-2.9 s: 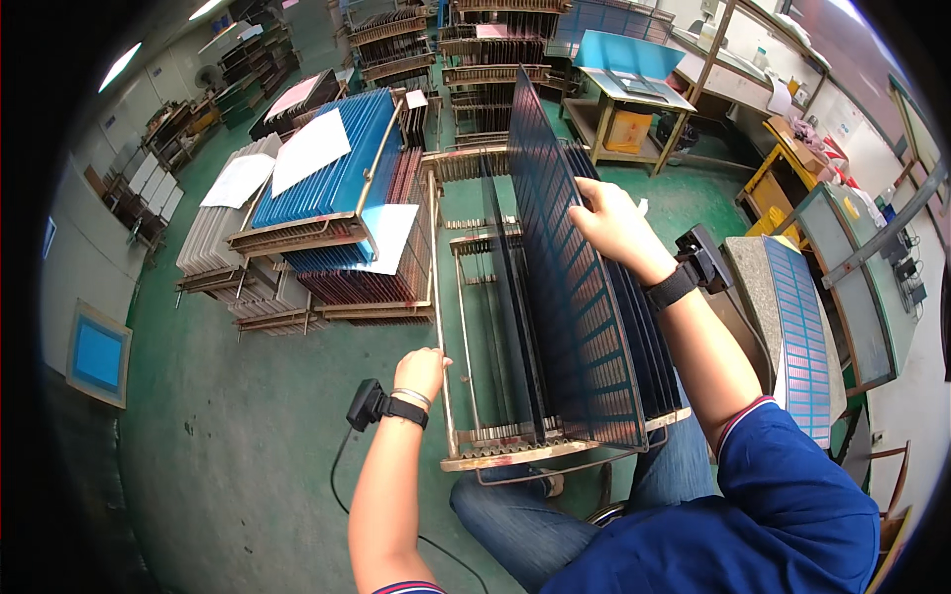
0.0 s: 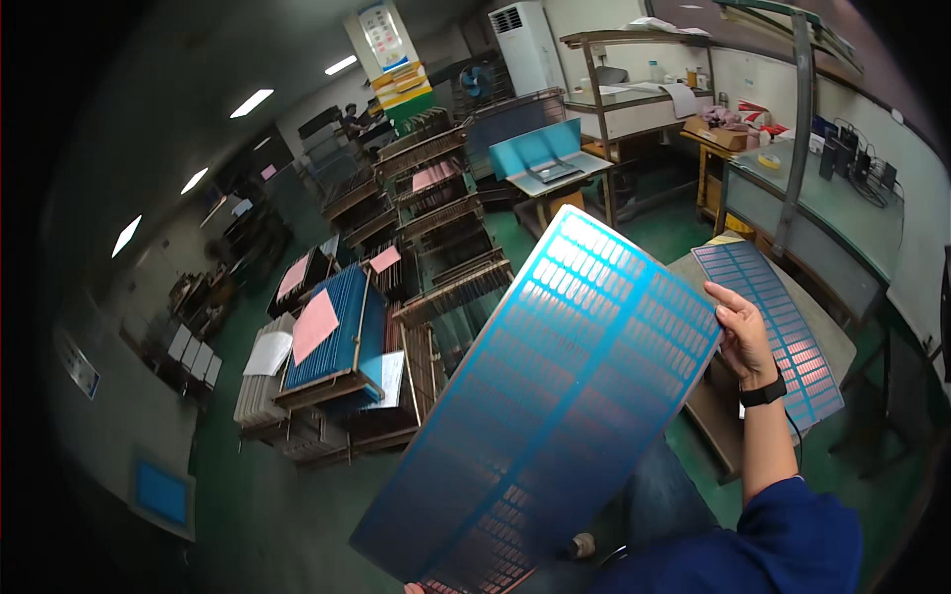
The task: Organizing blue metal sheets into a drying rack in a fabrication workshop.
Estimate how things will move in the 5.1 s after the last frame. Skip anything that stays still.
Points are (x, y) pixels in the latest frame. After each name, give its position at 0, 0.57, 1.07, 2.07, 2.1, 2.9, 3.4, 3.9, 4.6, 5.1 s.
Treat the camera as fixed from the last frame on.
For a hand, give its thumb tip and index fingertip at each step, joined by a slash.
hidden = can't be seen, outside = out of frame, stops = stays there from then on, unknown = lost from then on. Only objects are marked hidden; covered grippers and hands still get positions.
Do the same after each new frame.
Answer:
blue patterned metal sheet: (547, 416) (570, 464) (587, 454) (560, 386) (540, 389) (539, 407) (538, 368) (460, 379) (465, 381) (467, 395)
left hand: (409, 583)/(419, 584) (381, 593)/(368, 583) (416, 588)/(403, 574) (456, 557)/(460, 552) (455, 553)/(456, 545) (491, 525)/(466, 500) (494, 503)/(493, 486) (481, 450)/(475, 455) (492, 448)/(488, 455) (493, 448)/(489, 458)
right hand: (721, 302)/(709, 282) (696, 290)/(683, 281) (709, 296)/(685, 285) (673, 332)/(643, 328) (663, 333)/(631, 328) (638, 361)/(624, 344) (610, 350)/(601, 330) (464, 340)/(450, 315) (445, 344)/(443, 337) (451, 365)/(451, 352)

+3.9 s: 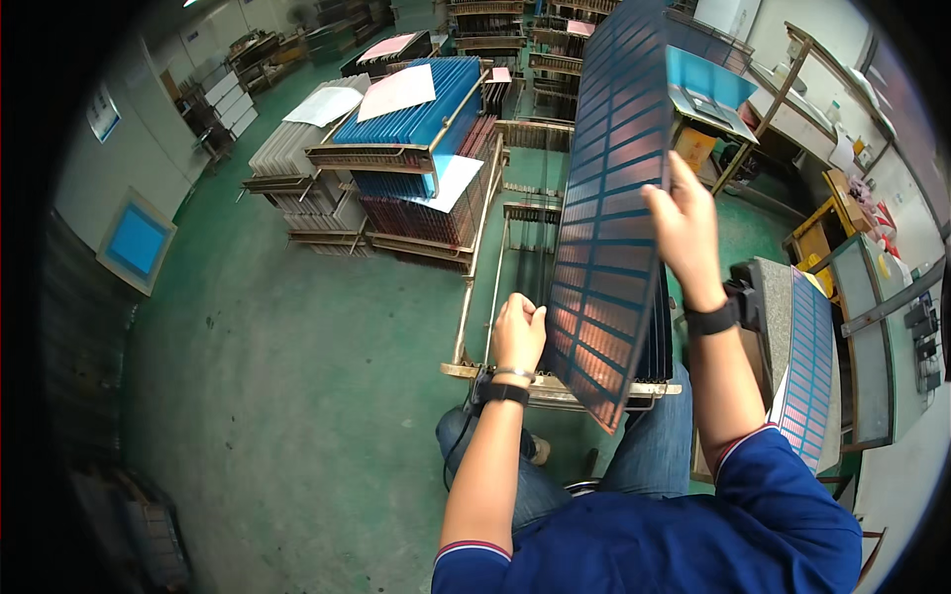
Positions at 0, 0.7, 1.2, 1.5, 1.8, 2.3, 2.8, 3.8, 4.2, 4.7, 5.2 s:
blue patterned metal sheet: (612, 223) (568, 228) (557, 243) (568, 224) (557, 244) (562, 237) (566, 235) hidden hidden hidden hidden
blue patterned metal sheet: (538, 275) (541, 266) (543, 266) (545, 264) (544, 264) (547, 263) (546, 250) (584, 224) (628, 212) (636, 331) (674, 363)
left hand: (539, 309)/(530, 311) (542, 313)/(533, 318) (543, 314)/(532, 321) (543, 314)/(534, 320) (542, 315)/(532, 321) (543, 314)/(531, 323) (546, 314)/(534, 321) (387, 341)/(411, 344) (400, 413)/(422, 395) (350, 435)/(364, 442) (356, 449)/(347, 433)
right hand: (651, 187)/(648, 152) (573, 178)/(570, 170) (561, 202)/(564, 190) (575, 176)/(577, 181) (557, 202)/(559, 208) (560, 194)/(563, 203) (559, 228)/(569, 193) (672, 224)/(641, 204) (686, 288)/(669, 255) (818, 321)/(801, 297) (807, 287)/(801, 276)

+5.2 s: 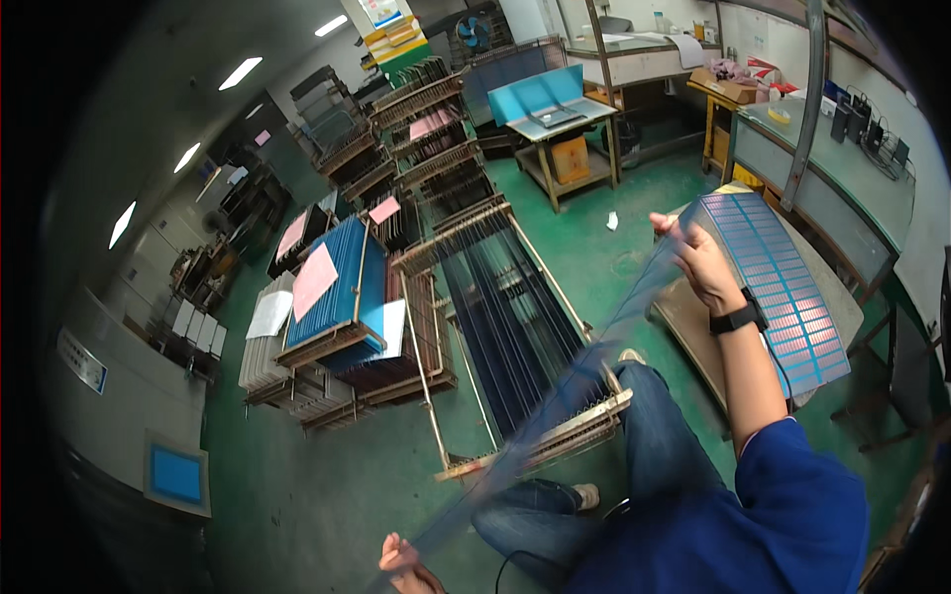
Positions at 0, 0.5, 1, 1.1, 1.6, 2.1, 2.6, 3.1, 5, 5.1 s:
blue patterned metal sheet: (565, 394) (570, 395) (566, 381) (564, 381) (421, 342) (437, 346) (433, 350) (459, 374) hidden hidden
blue patterned metal sheet: (780, 290) (780, 290) (780, 290) (780, 290) (780, 290) (780, 290) (780, 290) (780, 290) (711, 312) (696, 333)
left hand: (397, 557)/(388, 549) (411, 553)/(409, 541) (426, 543)/(439, 528) (435, 536)/(460, 519) (497, 480)/(512, 470) (508, 506)/(516, 497) (495, 499)/(503, 492) (504, 500)/(512, 493) (435, 361)/(466, 352) (421, 383)/(445, 380)
right hand: (671, 232)/(661, 227) (692, 245)/(661, 229) (664, 236)/(629, 226) (656, 246)/(622, 244) (470, 305)/(455, 273) (427, 305)/(426, 296) (419, 314)/(426, 311) (447, 346)/(452, 335) (851, 380)/(840, 373) (837, 372)/(825, 368)

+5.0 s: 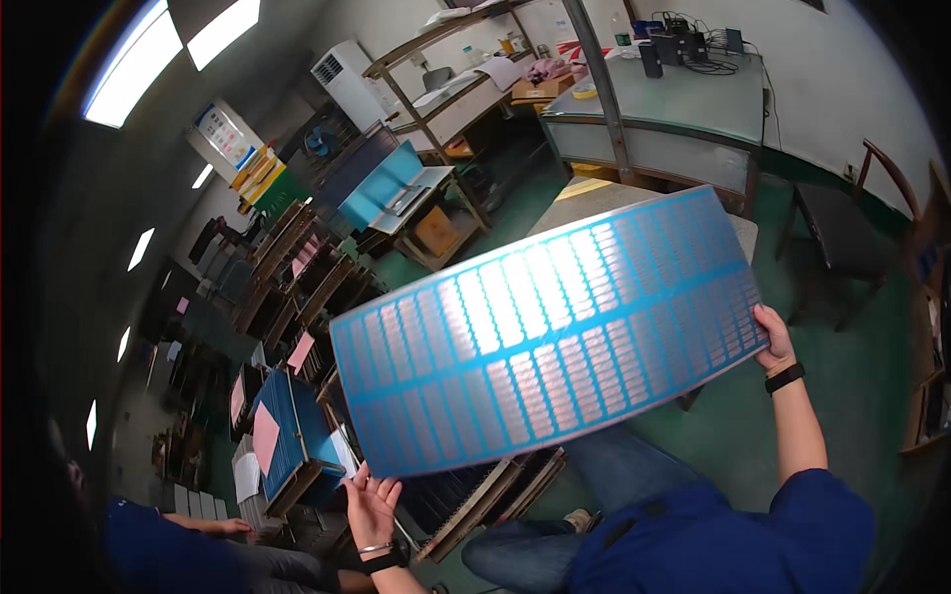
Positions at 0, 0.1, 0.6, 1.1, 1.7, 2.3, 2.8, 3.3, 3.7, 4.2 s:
blue patterned metal sheet: (550, 339) (541, 366) (499, 412) (512, 443) (518, 424) (374, 400) (332, 470) (361, 470) (380, 471) (380, 471)
left hand: (346, 479)/(369, 463) (348, 499)/(367, 489) (367, 568)/(370, 563) (414, 583)/(392, 574) (427, 592)/(414, 583) (435, 564)/(442, 560) (521, 569)/(526, 557) (514, 577)/(517, 566) (517, 576)/(520, 564) (533, 567)/(539, 556)
right hand: (756, 305)/(740, 304) (732, 310)/(716, 313) (659, 282)/(646, 286) (609, 247)/(573, 254) (583, 267)/(539, 260) (458, 462)/(440, 436) (334, 467)/(325, 457) (338, 451)/(343, 451) (352, 472)/(351, 443) (443, 398)/(433, 390)

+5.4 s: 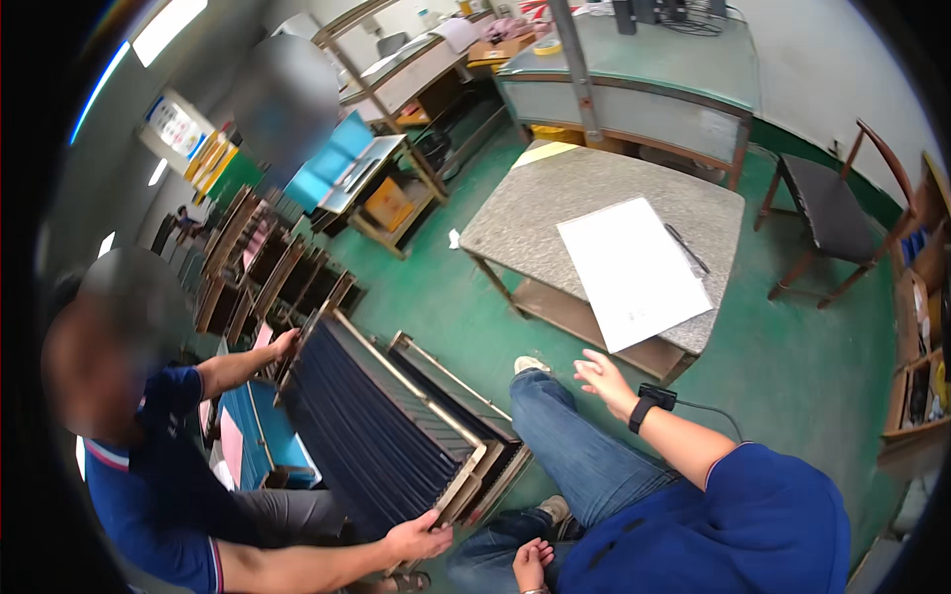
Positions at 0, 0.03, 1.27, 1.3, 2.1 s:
white paper form: (635, 272) (635, 272) (449, 412) (444, 411) (365, 282)
left hand: (532, 545)/(539, 539) (532, 544)/(539, 538) (457, 460)/(458, 457) (453, 457)/(454, 454) (359, 327)/(366, 333)
right hand: (578, 367)/(578, 356) (591, 358)/(593, 349) (617, 330)/(616, 329) (602, 341)/(605, 343) (641, 278)/(631, 285)

